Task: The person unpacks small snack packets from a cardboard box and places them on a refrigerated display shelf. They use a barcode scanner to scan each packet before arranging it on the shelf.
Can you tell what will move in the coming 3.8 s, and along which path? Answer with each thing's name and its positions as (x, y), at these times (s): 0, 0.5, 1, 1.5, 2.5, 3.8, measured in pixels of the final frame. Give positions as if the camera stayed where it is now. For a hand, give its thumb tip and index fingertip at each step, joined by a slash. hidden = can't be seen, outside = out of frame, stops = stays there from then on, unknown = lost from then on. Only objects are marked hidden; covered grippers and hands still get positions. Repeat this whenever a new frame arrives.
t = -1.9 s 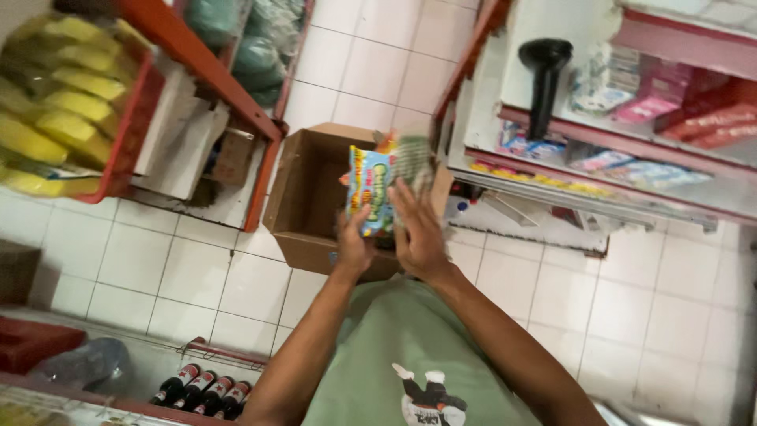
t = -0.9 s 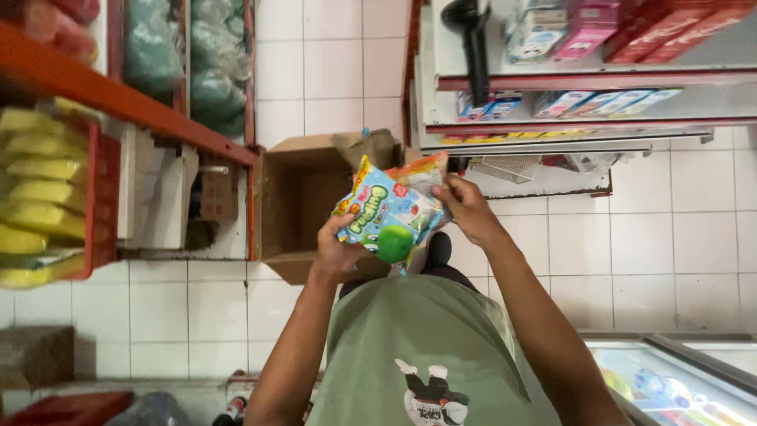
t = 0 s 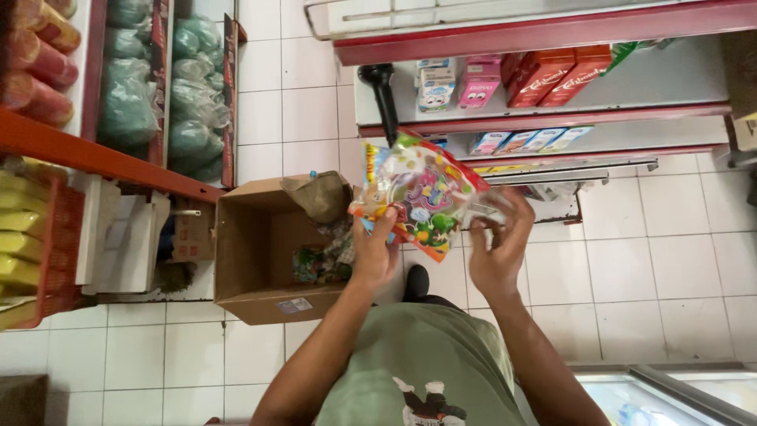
blue pudding packet: (373, 178) (401, 186) (477, 224) (515, 170) (402, 80) outside
red mini jelly packet: (423, 195) (501, 166) (542, 131) (586, 85) outside outside
left hand: (390, 214)/(384, 200) (393, 198)/(377, 175) (459, 200)/(471, 173) (496, 151)/(507, 118) (379, 69)/(373, 34) (412, 34)/outside
right hand: (477, 225)/(504, 197) (528, 189)/(545, 166) (569, 159)/(584, 139) (606, 127)/(657, 109) (474, 22)/(487, 5) (516, 29)/(572, 12)

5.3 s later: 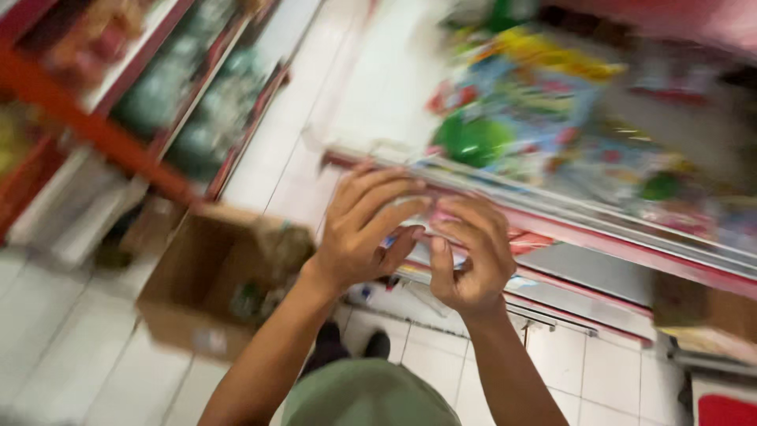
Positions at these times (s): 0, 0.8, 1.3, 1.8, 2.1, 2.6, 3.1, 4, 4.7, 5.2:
blue pudding packet: hidden (285, 281) (285, 281) (285, 281) (282, 283) (275, 281) (245, 249) (266, 281) (200, 266) (208, 268)
red mini jelly packet: hidden (308, 249) (308, 249) (308, 249) (308, 249) (299, 251) (240, 274) (267, 245) (205, 224) (205, 226)
checkered wiping cloth: (352, 290) (352, 290) (352, 290) (352, 290) (352, 290) (352, 290) (352, 290) (346, 291) (262, 244) (291, 252)
left hand: (418, 223)/(419, 203) (252, 303)/(249, 291) (249, 282)/(246, 290) (246, 276)/(243, 282) (244, 278)/(241, 283) (242, 278)/(240, 281) (215, 264)/(217, 260) (245, 265)/(255, 264) (185, 262)/(195, 250) (169, 261)/(192, 254)
right hand: (438, 231)/(442, 221) (294, 296)/(297, 291) (282, 289)/(293, 281) (285, 273)/(291, 269) (288, 274)/(294, 271) (280, 276)/(286, 273) (259, 261)/(262, 258) (325, 291)/(337, 284) (201, 288)/(186, 259) (246, 268)/(256, 245)

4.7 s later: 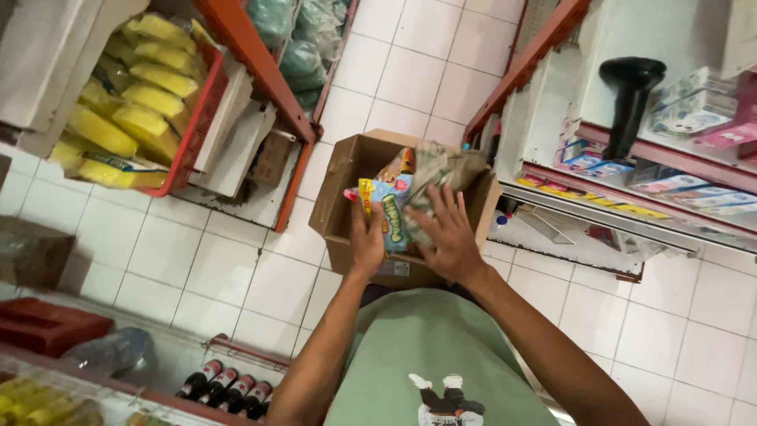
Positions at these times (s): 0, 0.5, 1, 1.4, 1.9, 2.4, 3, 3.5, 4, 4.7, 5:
blue pudding packet: (388, 211) (390, 211) (357, 208) (359, 202) (368, 186) (347, 196) (374, 184) (366, 193) (400, 192) (506, 190) (555, 181)
red mini jelly packet: (400, 164) (393, 166) (455, 191) (408, 213) (398, 218) (385, 213) (382, 216) (403, 219) (432, 218) (515, 240) (554, 235)
checkered wiping cloth: (435, 183) (453, 191) (495, 199) (458, 197) (450, 195) (466, 183) (405, 201) (458, 201) (515, 204) hidden hidden
left hand: (375, 207)/(370, 192) (350, 205)/(362, 196) (326, 209)/(340, 199) (382, 213)/(383, 198) (380, 218)/(391, 203) (363, 214)/(362, 199) (387, 209)/(384, 196) (376, 214)/(387, 203) (404, 206)/(401, 198) (483, 215)/(483, 202) (512, 200)/(507, 180)
right hand: (416, 237)/(410, 207) (449, 213)/(458, 188) (465, 193)/(485, 169) (420, 212)/(446, 182) (419, 202)/(433, 184) (474, 195)/(497, 172) (398, 206)/(407, 171) (456, 213)/(468, 185) (513, 237)/(522, 219) (539, 244)/(543, 207) (560, 243)/(594, 195)

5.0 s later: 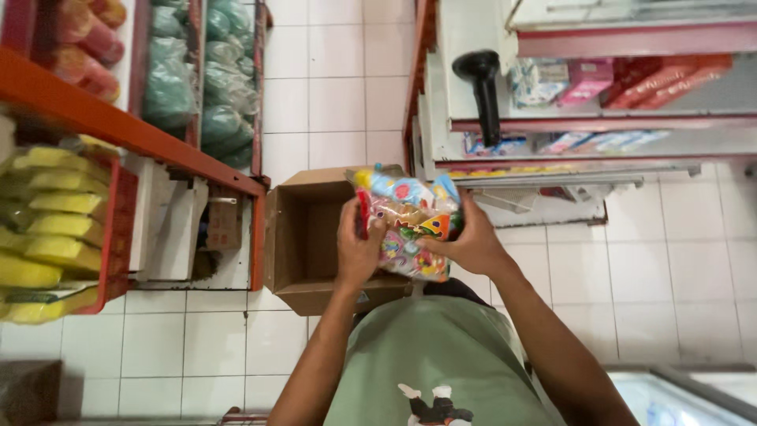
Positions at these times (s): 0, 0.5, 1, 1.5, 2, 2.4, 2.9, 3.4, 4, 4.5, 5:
blue pudding packet: (402, 189) (393, 205) (406, 192) (376, 212) (343, 220) (334, 227) (311, 227) (333, 233) (340, 249) (325, 209) (299, 215)
red mini jelly packet: (410, 240) (370, 167) (376, 160) (348, 175) (300, 203) (286, 225) (293, 212) (301, 199) (368, 215) (356, 237) (333, 234)
black barcode scanner: (481, 85) (481, 85) (456, 114) (454, 163) (409, 192) (402, 182) (405, 224) (397, 202) (392, 182) (389, 189) (396, 186)
left hand: (376, 217)/(367, 200) (384, 203)/(383, 186) (395, 194)/(395, 188) (354, 221)/(366, 204) (322, 234)/(332, 217) (334, 255)/(330, 232) (316, 255)/(309, 236) (337, 251)/(330, 231) (322, 262)/(334, 249) (332, 240)/(330, 221) (314, 244)/(316, 220)
right hand: (423, 245)/(444, 190) (418, 264)/(422, 233) (456, 149)/(470, 142) (433, 194)/(435, 184) (393, 219)/(392, 204) (384, 204)/(386, 185) (404, 249)/(401, 232) (388, 237)/(380, 213) (378, 226)/(373, 199) (375, 223)/(374, 192) (382, 221)/(383, 202)

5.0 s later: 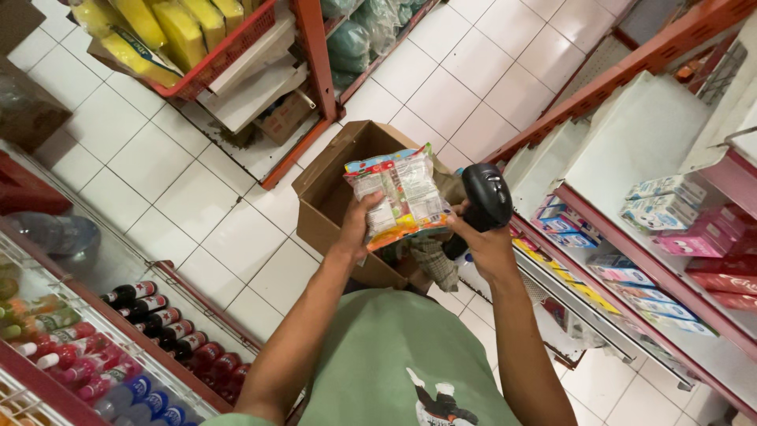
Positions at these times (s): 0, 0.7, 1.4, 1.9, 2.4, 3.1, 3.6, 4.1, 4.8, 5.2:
blue pudding packet: (384, 162) (445, 168) (364, 164) (361, 153) (411, 154) (451, 167) (449, 164) (477, 207) (478, 253) (573, 263)
red mini jelly packet: (400, 199) (404, 188) (406, 180) (405, 174) (447, 183) (480, 201) (481, 199) (517, 219) (530, 241) (638, 263)
black barcode scanner: (483, 202) (477, 207) (482, 213) (456, 242) (572, 214) (589, 201) (596, 188) (596, 188) (596, 188) hidden
left hand: (380, 194)/(390, 178) (351, 182)/(393, 181) (412, 209)/(408, 187) (416, 204)/(414, 185) (451, 212)/(447, 200) (479, 230)/(473, 215) (480, 228)/(475, 217) (449, 226)/(471, 184) (465, 248)/(483, 214) (558, 236)/(563, 233)
right hand: (451, 220)/(461, 207) (446, 221)/(458, 206) (452, 225)/(456, 225) (430, 260)/(436, 248) (516, 246)/(522, 231) (536, 222)/(562, 222) (556, 231)/(570, 234) (478, 231)/(508, 213) (515, 288)/(533, 269) (600, 314)/(640, 294)

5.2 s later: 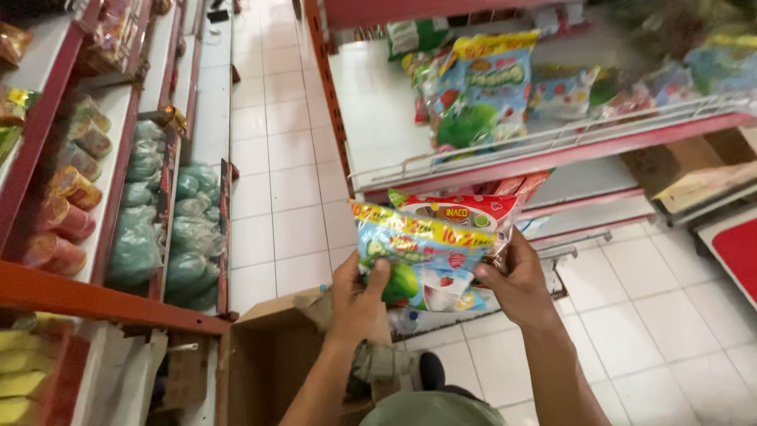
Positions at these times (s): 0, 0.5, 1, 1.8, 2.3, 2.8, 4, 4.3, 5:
blue pudding packet: (423, 260) (505, 233) (509, 200) (511, 187) (512, 126) (509, 102) (485, 111) (485, 111) hidden
red mini jelly packet: (461, 213) (501, 113) (472, 113) (471, 113) (471, 113) hidden hidden hidden hidden
left hand: (385, 263)/(392, 253) (452, 258)/(455, 227) (466, 221)/(453, 208) (463, 204)/(455, 183) (463, 161)/(412, 141) (448, 166)/(449, 149) (442, 192)/(428, 154) (390, 256)/(390, 253) (342, 355)/(339, 360)
right hand: (478, 268)/(488, 226) (534, 134)/(558, 96) (512, 144)/(515, 132) (534, 153)/(526, 136) (513, 168)/(537, 130) (498, 156)/(510, 129) (473, 185)/(482, 164) (410, 256)/(404, 250) (368, 354)/(368, 344)

